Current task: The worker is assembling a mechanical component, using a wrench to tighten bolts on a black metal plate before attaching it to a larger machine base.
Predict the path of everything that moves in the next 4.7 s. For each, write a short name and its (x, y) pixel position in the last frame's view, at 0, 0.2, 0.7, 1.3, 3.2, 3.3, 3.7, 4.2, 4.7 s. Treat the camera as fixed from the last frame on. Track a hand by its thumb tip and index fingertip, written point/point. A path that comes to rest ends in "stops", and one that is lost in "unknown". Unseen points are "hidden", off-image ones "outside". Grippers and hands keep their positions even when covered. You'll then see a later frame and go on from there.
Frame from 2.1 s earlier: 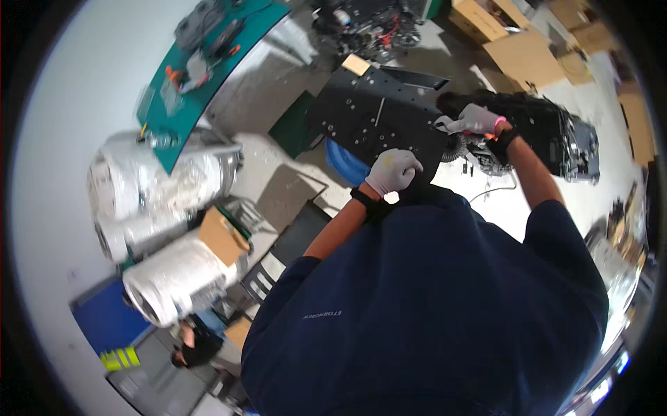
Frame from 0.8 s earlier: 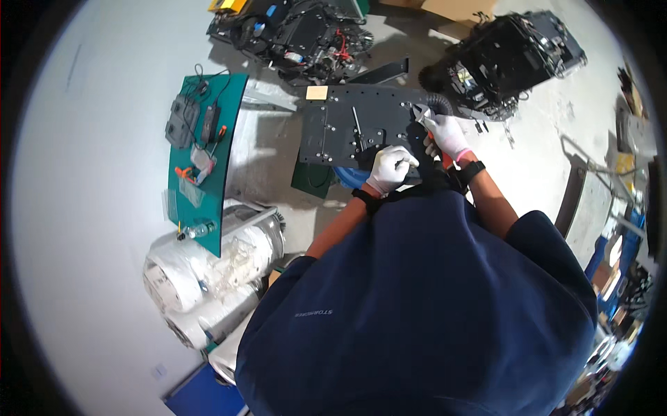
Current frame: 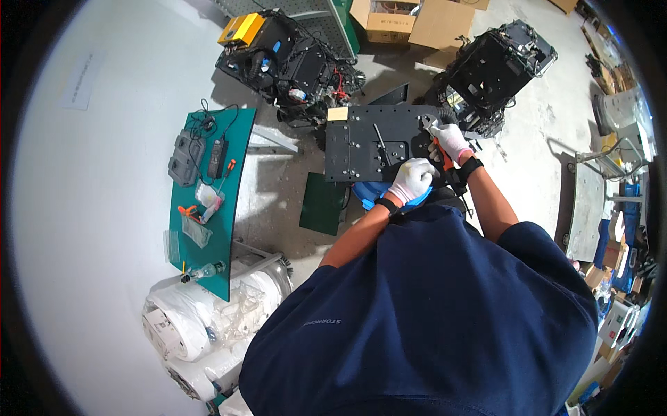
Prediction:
adjustable wrench with orange handle: (440, 146) (438, 144) (443, 135) (446, 140) (413, 97) (415, 98) (404, 95) (429, 99) (456, 145)
left hand: (428, 173)/(432, 175) (429, 175)/(429, 176) (432, 171)/(431, 171) (435, 163)/(438, 165) (416, 161)/(420, 156) (416, 161)/(421, 156) (420, 158)/(423, 153) (422, 165)/(428, 161) (435, 172)/(442, 174)
right hand: (430, 126)/(431, 139) (427, 125)/(430, 138) (424, 120)/(430, 128) (427, 113)/(431, 122) (413, 107)/(416, 99) (413, 107)/(416, 100) (407, 103)/(400, 92) (420, 100)/(421, 103) (444, 134)/(447, 145)

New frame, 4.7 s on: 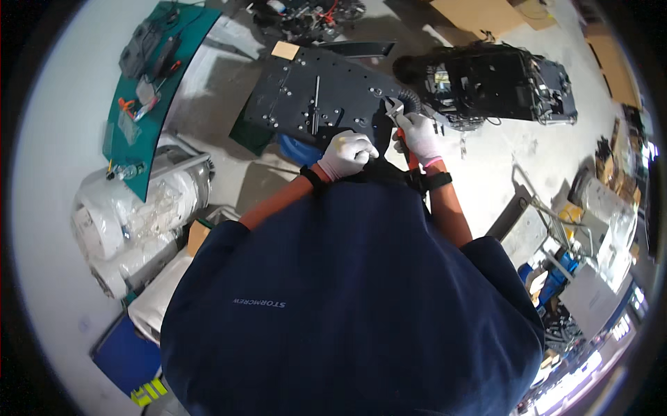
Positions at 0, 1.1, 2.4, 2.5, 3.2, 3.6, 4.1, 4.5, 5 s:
adjustable wrench with orange handle: (404, 133) (396, 124) (383, 47) (385, 52) (393, 135) (387, 128) (390, 123) (398, 122) (399, 69)
right hand: (398, 116)/(395, 128) (387, 100)/(391, 119) (373, 49)/(371, 42) (381, 54)/(378, 51) (393, 117)/(392, 127) (388, 107)/(385, 120) (386, 100)/(389, 119) (389, 101)/(396, 119) (391, 83)/(402, 72)

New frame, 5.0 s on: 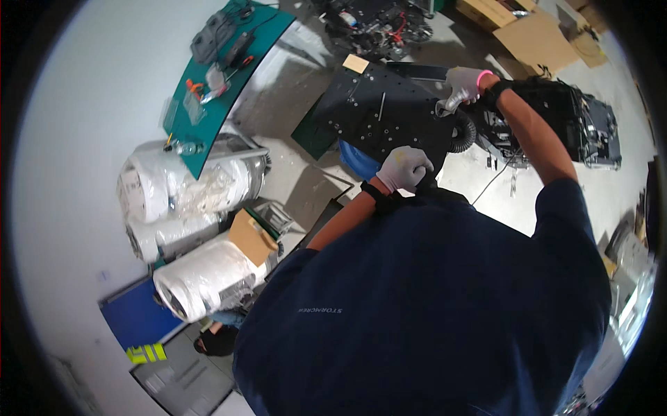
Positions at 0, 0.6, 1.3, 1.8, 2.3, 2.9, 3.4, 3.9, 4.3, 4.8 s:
adjustable wrench with orange handle: (459, 96) (461, 95) (441, 158) (436, 152) (449, 151) (450, 87) (466, 81) (452, 155) (441, 156) (443, 151)
left hand: (421, 166)/(427, 169) (413, 156)/(421, 157) (413, 163)/(419, 166) (416, 166)/(416, 167) (419, 167)/(422, 170) (417, 159)/(424, 161) (414, 159)/(421, 160) (414, 166)/(419, 171) stops
right hand: (450, 109)/(462, 100) (447, 93)/(449, 97) (440, 137)/(439, 146) (438, 129)/(435, 141) (444, 129)/(448, 143) (444, 100)/(449, 91) (448, 71)/(450, 75) (451, 137)/(445, 143) (445, 134)/(437, 139) (445, 130)/(439, 137)

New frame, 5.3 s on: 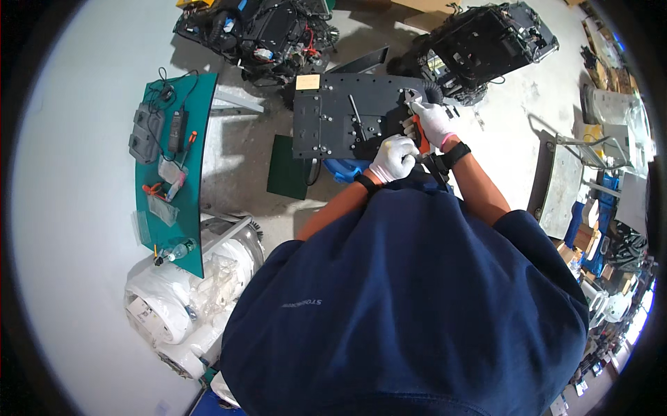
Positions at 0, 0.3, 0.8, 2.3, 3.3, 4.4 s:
adjustable wrench with orange handle: (419, 125) (420, 123) (427, 84) (421, 128) (436, 114) (385, 58)
left hand: (411, 154)/(412, 155) (412, 155)/(416, 157) (408, 149)/(416, 150) (404, 145)/(410, 149) (413, 145)/(416, 147) (394, 135)/(399, 131)
right hand: (413, 103)/(408, 115) (411, 102)/(409, 112) (414, 88)/(428, 88) (414, 113)/(410, 121) (415, 95)/(426, 112) (395, 71)/(386, 54)

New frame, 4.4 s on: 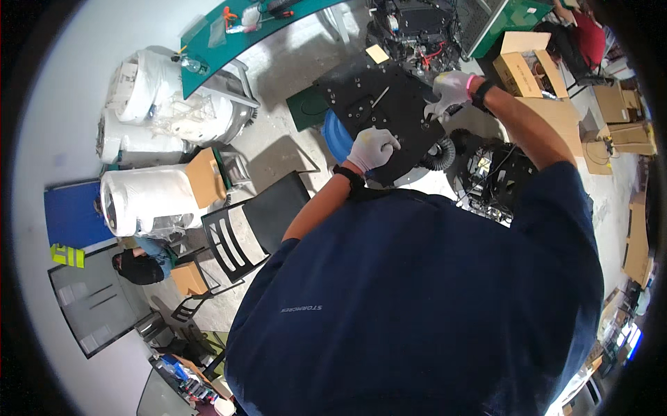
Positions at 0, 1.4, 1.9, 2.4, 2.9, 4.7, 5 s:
adjustable wrench with orange handle: (446, 100) (414, 160) (414, 157) (416, 156) (434, 170) (421, 164) (415, 161)
left hand: (388, 145)/(394, 148) (385, 162)/(385, 165) (386, 160)/(389, 164) (384, 162)/(386, 165) (388, 164)/(389, 171) (391, 159)/(393, 165) (390, 162)/(391, 165)
right hand: (441, 114)/(451, 100) (422, 145)/(419, 151) (428, 138)/(418, 147) (426, 136)/(416, 149) (430, 143)/(429, 162) (427, 148)/(420, 153) (426, 147)/(419, 149)

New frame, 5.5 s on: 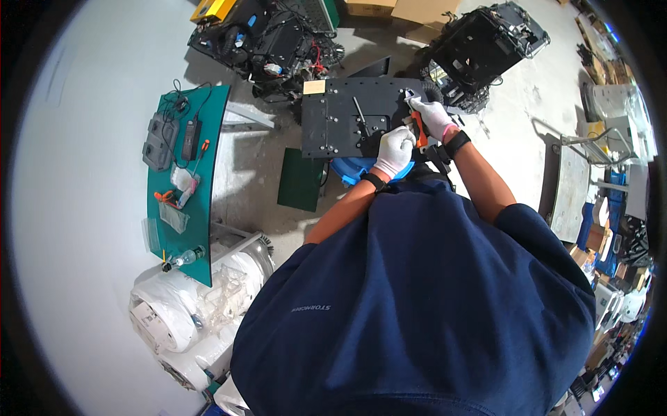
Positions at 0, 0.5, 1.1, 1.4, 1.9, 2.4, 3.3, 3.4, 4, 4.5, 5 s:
adjustable wrench with orange handle: (417, 119) (413, 118) (416, 116) (423, 116) (435, 100) (398, 71) (384, 72) (393, 64) (439, 105) (426, 101) (417, 82)
right hand: (410, 101)/(409, 111) (404, 99)/(401, 105) (406, 95)/(404, 105) (410, 96)/(414, 111) (414, 97)/(435, 104) (405, 85)/(410, 73) (389, 75)/(384, 69) (391, 70)/(393, 66) (427, 101)/(430, 110) (407, 97)/(424, 106) (404, 95)/(419, 88)

